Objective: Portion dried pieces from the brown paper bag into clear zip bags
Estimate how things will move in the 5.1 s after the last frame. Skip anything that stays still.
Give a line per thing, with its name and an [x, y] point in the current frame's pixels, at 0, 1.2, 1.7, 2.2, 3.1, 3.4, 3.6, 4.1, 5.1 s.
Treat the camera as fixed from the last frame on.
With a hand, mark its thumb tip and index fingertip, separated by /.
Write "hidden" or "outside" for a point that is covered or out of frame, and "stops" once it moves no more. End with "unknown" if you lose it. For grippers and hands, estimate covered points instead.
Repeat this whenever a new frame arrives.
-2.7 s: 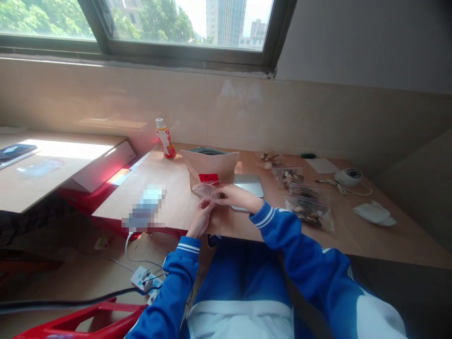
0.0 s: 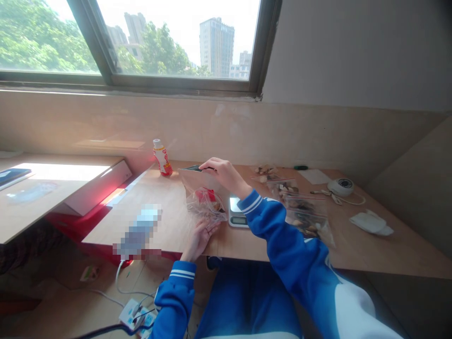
brown dried pieces: hidden hidden [213, 211] [215, 210] [217, 182] [203, 155] hidden hidden hidden
right hand: [204, 169]/[199, 170] [212, 221]/[202, 216] [211, 218]/[206, 217] [210, 216]/[207, 214] [217, 184]/[216, 178] [202, 158]/[200, 156] [200, 168]/[195, 165] [209, 174]/[203, 165] [214, 225]/[207, 216]

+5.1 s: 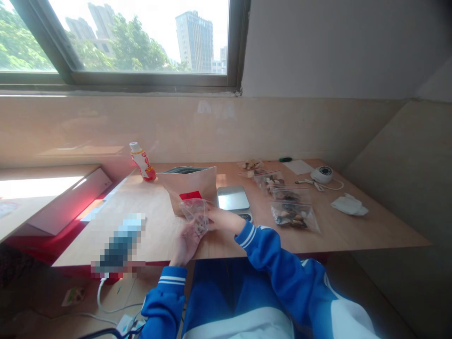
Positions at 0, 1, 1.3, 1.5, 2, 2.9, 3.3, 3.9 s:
clear zip bag: [196, 216] [193, 222] [191, 223] [193, 222] [196, 220] [186, 232] [187, 236] [177, 238]
dark dried pieces: hidden hidden [202, 223] [201, 218] [186, 170] hidden hidden hidden
left hand: [194, 223]/[199, 217] [193, 225]/[196, 218] [192, 225]/[195, 213] [192, 224]/[195, 212] [192, 225]/[199, 215] [175, 230]/[179, 228] [177, 229]/[178, 222] [169, 224]/[171, 225]
right hand: [203, 228]/[195, 219] [198, 226]/[189, 226] [199, 228]/[192, 228] [201, 220]/[195, 220] [184, 170]/[182, 169] [187, 217]/[183, 215] [193, 218]/[189, 217] [181, 241]/[188, 230]

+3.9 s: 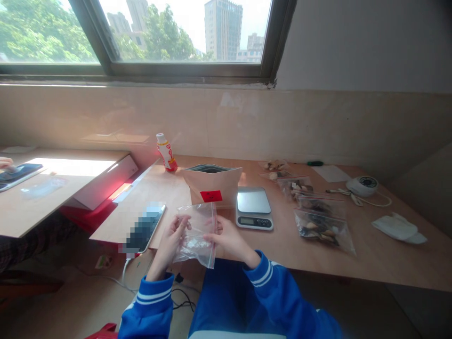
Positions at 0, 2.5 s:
clear zip bag: [196, 234] [192, 221]

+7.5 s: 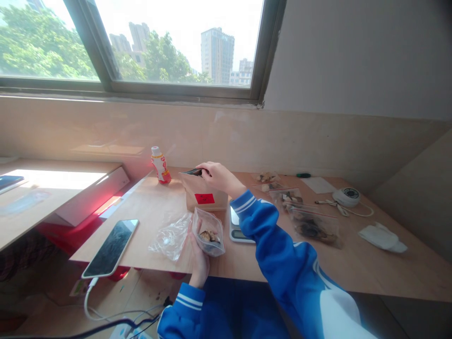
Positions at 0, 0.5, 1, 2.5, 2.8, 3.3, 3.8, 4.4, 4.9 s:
dark and tan dried pieces: hidden hidden hidden hidden hidden [211, 223] [210, 223] [215, 198] [203, 171]
left hand: [190, 232]/[199, 220] [191, 232]/[199, 220] [191, 231]/[200, 220] [207, 237]/[203, 224] [208, 232]/[205, 227] [205, 232]/[203, 228] [209, 233]/[207, 228] [204, 229]/[207, 225] [204, 230]/[206, 226]
right hand: [202, 171]/[194, 171] [197, 172]/[204, 181] [204, 177]/[195, 170] [205, 246]/[204, 235] [209, 235]/[205, 230] [208, 233]/[203, 224] [206, 232]/[205, 223] [214, 197]/[215, 192] [200, 171]/[199, 168]

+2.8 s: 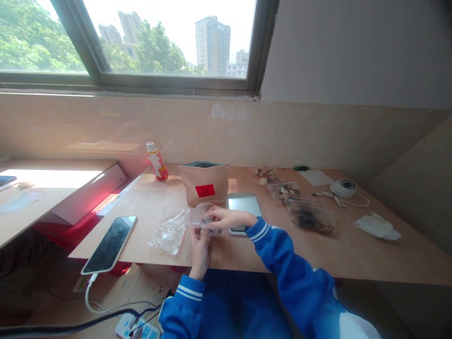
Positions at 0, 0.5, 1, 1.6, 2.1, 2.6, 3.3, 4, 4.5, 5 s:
clear zip bag: [203, 220] [202, 220] [203, 222] [204, 222] [205, 221] [204, 221] [205, 216] [198, 216] [192, 217] [171, 228]
dark and tan dried pieces: hidden [208, 218] [208, 217] [212, 192] [198, 166] hidden hidden hidden hidden hidden
small dark dried piece: hidden hidden hidden [214, 226] [215, 228] [214, 226] [211, 231] [207, 233] [213, 200] [203, 163]
left hand: [206, 226]/[203, 221] [203, 226]/[201, 222] [207, 227]/[204, 222] [201, 224]/[204, 220] [201, 224]/[203, 220] [202, 224]/[202, 216] [208, 226]/[206, 218] [200, 231]/[199, 217] [189, 232]/[188, 219] [152, 234]/[146, 226]
right hand: [206, 228]/[202, 224] [205, 227]/[201, 218] [204, 226]/[202, 217] [210, 191]/[211, 186] [196, 165]/[195, 162] [209, 184]/[200, 187] [218, 231]/[207, 220] [210, 233]/[212, 226] [216, 195]/[219, 196] [199, 162]/[201, 162]

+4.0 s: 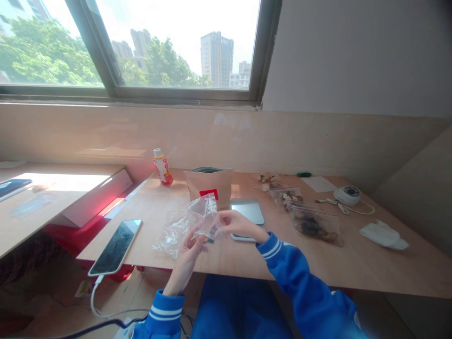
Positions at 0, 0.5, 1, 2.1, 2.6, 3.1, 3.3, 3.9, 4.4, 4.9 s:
clear zip bag: [203, 219] [197, 221] [176, 231] stops
clear zip bag: [316, 225] [316, 225] [316, 225] [316, 225] [312, 223] [306, 222] [278, 215] [209, 241] stops
small dark dried piece: [211, 236] [217, 204] [208, 169] hidden hidden hidden hidden hidden hidden hidden
left hand: [205, 235]/[203, 221] [194, 236]/[192, 223] [158, 237]/[151, 229] [135, 233]/[99, 233] [139, 233]/[112, 238] [141, 233]/[129, 231] [201, 246]/[206, 246] [216, 241]/[221, 251] [220, 249]/[225, 260] [218, 251]/[223, 263]
right hand: [214, 236]/[216, 230] [221, 199]/[223, 201] [205, 168]/[206, 167] [264, 196]/[258, 198] [318, 218]/[314, 213] [304, 211]/[308, 217] [279, 210]/[278, 215] [217, 247]/[220, 253] [218, 244]/[227, 249] [229, 219]/[229, 224]

